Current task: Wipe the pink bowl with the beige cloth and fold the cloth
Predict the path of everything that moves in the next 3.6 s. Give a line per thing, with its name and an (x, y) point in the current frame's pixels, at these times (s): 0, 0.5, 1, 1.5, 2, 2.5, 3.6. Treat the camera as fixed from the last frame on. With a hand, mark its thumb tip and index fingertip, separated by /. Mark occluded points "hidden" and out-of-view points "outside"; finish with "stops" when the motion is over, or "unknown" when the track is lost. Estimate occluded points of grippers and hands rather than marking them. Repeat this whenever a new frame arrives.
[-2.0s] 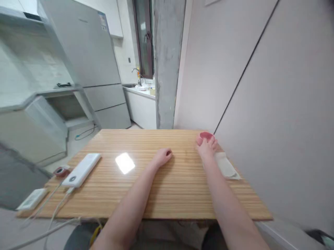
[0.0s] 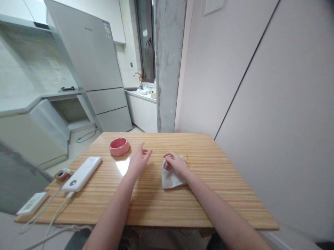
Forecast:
pink bowl: (120, 147) (120, 147) (120, 147) (120, 147) (120, 147) (121, 144) (169, 152)
beige cloth: (173, 174) (115, 172) (102, 174) stops
left hand: (151, 152)/(145, 143) (104, 168)/(105, 157) (129, 166)/(126, 164) (174, 154)/(177, 154) (172, 154)/(174, 154) (127, 147)/(123, 145) (142, 151)/(142, 146)
right hand: (164, 158)/(163, 158) (173, 146)/(173, 149) (170, 148)/(170, 151) (172, 148)/(168, 150) (170, 149)/(169, 152) (175, 144)/(170, 151) (173, 148)/(172, 145)

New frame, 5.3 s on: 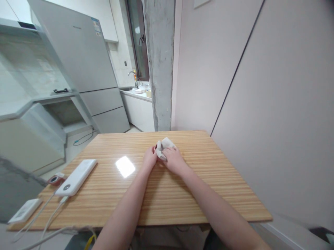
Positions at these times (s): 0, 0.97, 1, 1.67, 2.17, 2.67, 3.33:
pink bowl: (158, 150) (155, 144) stops
left hand: (159, 149)/(160, 148) (156, 143)/(152, 141) (156, 143)/(153, 141) (156, 142)/(154, 140) (158, 143)/(154, 141) (160, 144)/(154, 141) (159, 144)/(152, 138)

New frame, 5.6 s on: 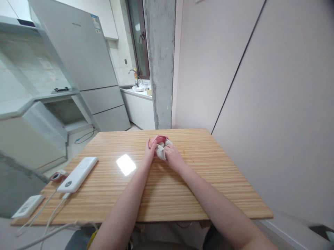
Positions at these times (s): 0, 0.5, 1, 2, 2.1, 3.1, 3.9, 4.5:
beige cloth: (163, 150) (163, 151) (165, 152) (162, 151) (162, 151) (178, 137) (173, 141) (163, 148)
right hand: (163, 156)/(160, 155) (163, 155)/(160, 155) (164, 156)/(160, 152) (163, 156)/(160, 155) (163, 157)/(160, 155) (177, 144)/(175, 135) (173, 147)/(170, 139) (163, 156)/(160, 151)

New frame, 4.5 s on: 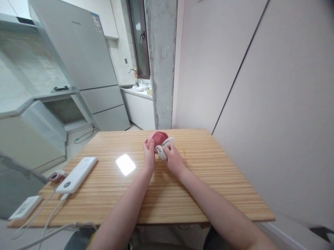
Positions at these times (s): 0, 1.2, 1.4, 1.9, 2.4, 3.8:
beige cloth: (163, 149) (165, 149) (166, 146) (166, 149) (167, 148) (175, 142)
left hand: (152, 139)/(149, 138) (155, 140)/(150, 139) (153, 137)/(155, 138) (155, 139)/(151, 138) (156, 139)/(152, 139) (156, 141)/(158, 138)
right hand: (163, 156)/(160, 151) (161, 154)/(161, 148) (166, 154)/(163, 150) (164, 155)/(162, 150) (166, 154)/(163, 150) (175, 139)/(170, 137)

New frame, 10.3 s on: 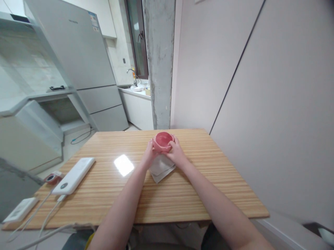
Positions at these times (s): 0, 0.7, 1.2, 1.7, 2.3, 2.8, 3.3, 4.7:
pink bowl: (163, 142) (202, 137) stops
beige cloth: (162, 167) (159, 163) (160, 160) (160, 152) (161, 151) (160, 151) (165, 150) (227, 171)
left hand: (154, 139)/(158, 140) (169, 168)/(170, 163) (154, 144)/(155, 143) (138, 144)/(137, 143) (141, 149)/(139, 148) unknown
right hand: (162, 152)/(166, 148) (195, 141)/(200, 140) (171, 151)/(174, 148) (179, 145)/(179, 140) (180, 150)/(181, 144) (180, 151)/(180, 147) (173, 154)/(170, 150) (188, 154)/(190, 153)

